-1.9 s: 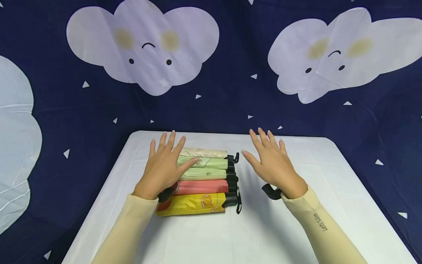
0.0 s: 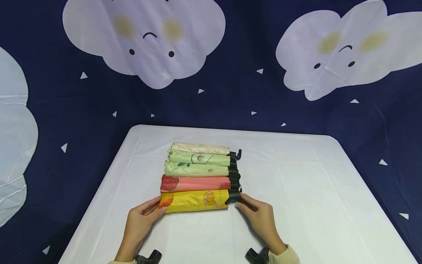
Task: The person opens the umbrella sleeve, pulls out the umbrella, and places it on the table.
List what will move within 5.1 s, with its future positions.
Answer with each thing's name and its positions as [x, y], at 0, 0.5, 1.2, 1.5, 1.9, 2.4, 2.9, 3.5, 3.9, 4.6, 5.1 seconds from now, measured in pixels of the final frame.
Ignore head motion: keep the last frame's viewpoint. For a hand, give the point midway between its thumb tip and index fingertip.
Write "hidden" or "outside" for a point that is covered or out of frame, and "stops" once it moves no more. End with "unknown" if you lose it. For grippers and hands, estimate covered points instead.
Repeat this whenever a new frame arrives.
yellow orange-print umbrella sleeve: [194, 201] [204, 184] [214, 191] [213, 196] [213, 198] [210, 197] [206, 197] [182, 196] [172, 195] [161, 200] [170, 213]
black folding umbrella with yellow tip: [233, 197] [255, 180] [271, 198] [272, 200] [271, 200] [268, 199] [265, 200] [255, 200] [255, 201] [277, 208] [276, 222]
left hand: [165, 201] [164, 184] [184, 182] [184, 189] [182, 191] [181, 192] [176, 193] [152, 194] [141, 194] [132, 202] [144, 212]
right hand: [239, 199] [264, 184] [265, 196] [265, 199] [264, 200] [262, 199] [267, 199] [285, 201] [296, 203] [317, 213] [311, 225]

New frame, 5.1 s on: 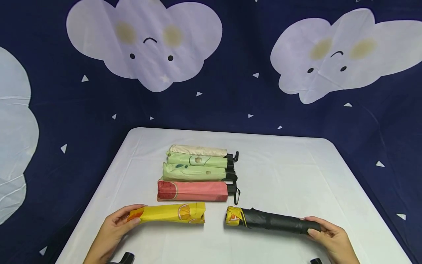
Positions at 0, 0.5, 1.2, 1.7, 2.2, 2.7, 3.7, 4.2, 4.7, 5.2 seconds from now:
yellow orange-print umbrella sleeve: [168, 213] [170, 218] [167, 223] [170, 228] stops
black folding umbrella with yellow tip: [272, 221] [271, 224] [270, 229] stops
pink watermelon-print umbrella sleeve: [193, 191] [193, 191] [193, 191] [193, 191] [193, 191] [193, 191] [193, 190] [195, 190] [199, 183] [209, 181]
black folding umbrella with pink tip: [231, 190] [231, 190] [231, 190] [231, 190] [231, 190] [231, 190] [231, 189] [233, 188] [240, 181] [257, 178]
left hand: [142, 213] [146, 217] [144, 220] [141, 208] [168, 179] [166, 178] [164, 185] [165, 188] [168, 183] [173, 181]
right hand: [307, 225] [305, 228] [304, 229] [326, 221] [254, 185] [236, 185] [234, 189] [235, 188] [242, 181] [258, 178]

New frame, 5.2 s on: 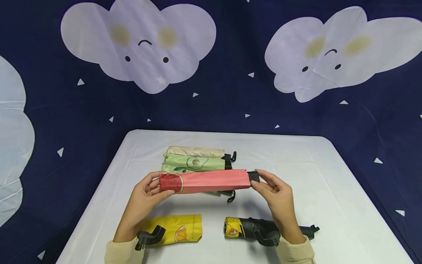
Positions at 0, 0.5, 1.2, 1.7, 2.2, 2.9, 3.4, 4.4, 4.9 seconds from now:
pink watermelon-print umbrella sleeve: [205, 181] [209, 197] [210, 201] [209, 201] [209, 200] [202, 199] [192, 197] [168, 196] [161, 198]
black folding umbrella with pink tip: [254, 177] [266, 197] [267, 200] [266, 200] [265, 199] [262, 199] [256, 198] [249, 199] [256, 201]
left hand: [170, 182] [172, 194] [176, 201] [175, 199] [174, 199] [167, 199] [159, 197] [132, 197] [131, 197]
right hand: [255, 177] [261, 198] [260, 201] [258, 199] [258, 199] [261, 196] [265, 196] [285, 199] [295, 203]

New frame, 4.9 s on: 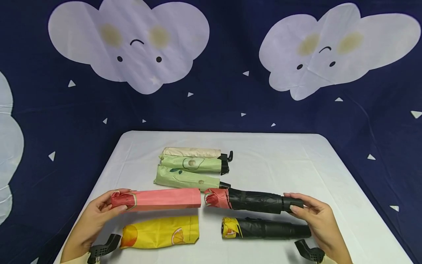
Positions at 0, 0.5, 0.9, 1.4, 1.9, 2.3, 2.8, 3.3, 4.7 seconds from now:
pink watermelon-print umbrella sleeve: [157, 199] [162, 203] [162, 203] [161, 204] [167, 203] stops
light green leaf-print umbrella sleeve: [187, 179] [187, 179] [187, 179] [187, 179] [187, 179] [187, 179] [188, 179] [188, 179] [194, 167]
black folding umbrella with striped green tip: [225, 186] [225, 186] [225, 186] [225, 186] [225, 186] [225, 186] [226, 186] [227, 187] [240, 171]
left hand: [126, 200] [136, 201] [137, 201] [134, 199] [146, 171] [160, 164] [164, 168] [164, 171] [159, 163]
right hand: [292, 202] [288, 203] [286, 207] [288, 204] [262, 179] [228, 183] [226, 187] [226, 187] [242, 168]

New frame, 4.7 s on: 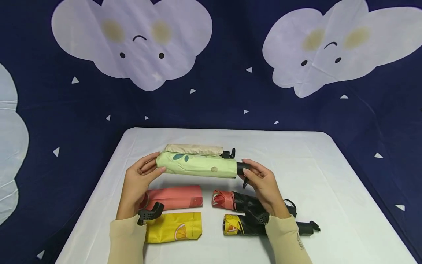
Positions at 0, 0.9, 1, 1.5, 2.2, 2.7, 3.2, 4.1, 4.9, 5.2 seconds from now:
light green leaf-print umbrella sleeve: [196, 165] [207, 188] [208, 189] [206, 193] [198, 190] [194, 184] [184, 179] [167, 172] [164, 175] [168, 176]
black folding umbrella with striped green tip: [243, 169] [263, 189] [264, 190] [264, 194] [254, 188] [255, 184] [251, 180] [251, 175] [249, 180] [245, 181]
left hand: [162, 160] [172, 186] [173, 187] [173, 191] [165, 188] [162, 184] [151, 178] [133, 171] [137, 171] [142, 177]
right hand: [244, 166] [261, 188] [262, 189] [258, 193] [249, 188] [258, 183] [265, 177] [288, 172] [283, 178] [279, 180]

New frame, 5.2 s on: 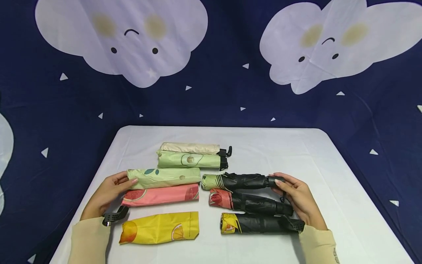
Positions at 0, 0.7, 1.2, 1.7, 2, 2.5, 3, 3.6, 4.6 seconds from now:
black folding umbrella with striped green tip: [243, 181] [242, 186] [236, 188] stops
umbrella in green avocado-print sleeve: [191, 160] [191, 160] [191, 160] [191, 160] [191, 160] [191, 160] [191, 160] [191, 163] [197, 154]
left hand: [137, 177] [133, 173] [126, 164] [164, 152] [163, 151] [161, 154] [163, 156] [162, 160] [162, 146]
right hand: [276, 178] [276, 186] [278, 173] [226, 161] [224, 158] [225, 160] [227, 160] [227, 161] [242, 154]

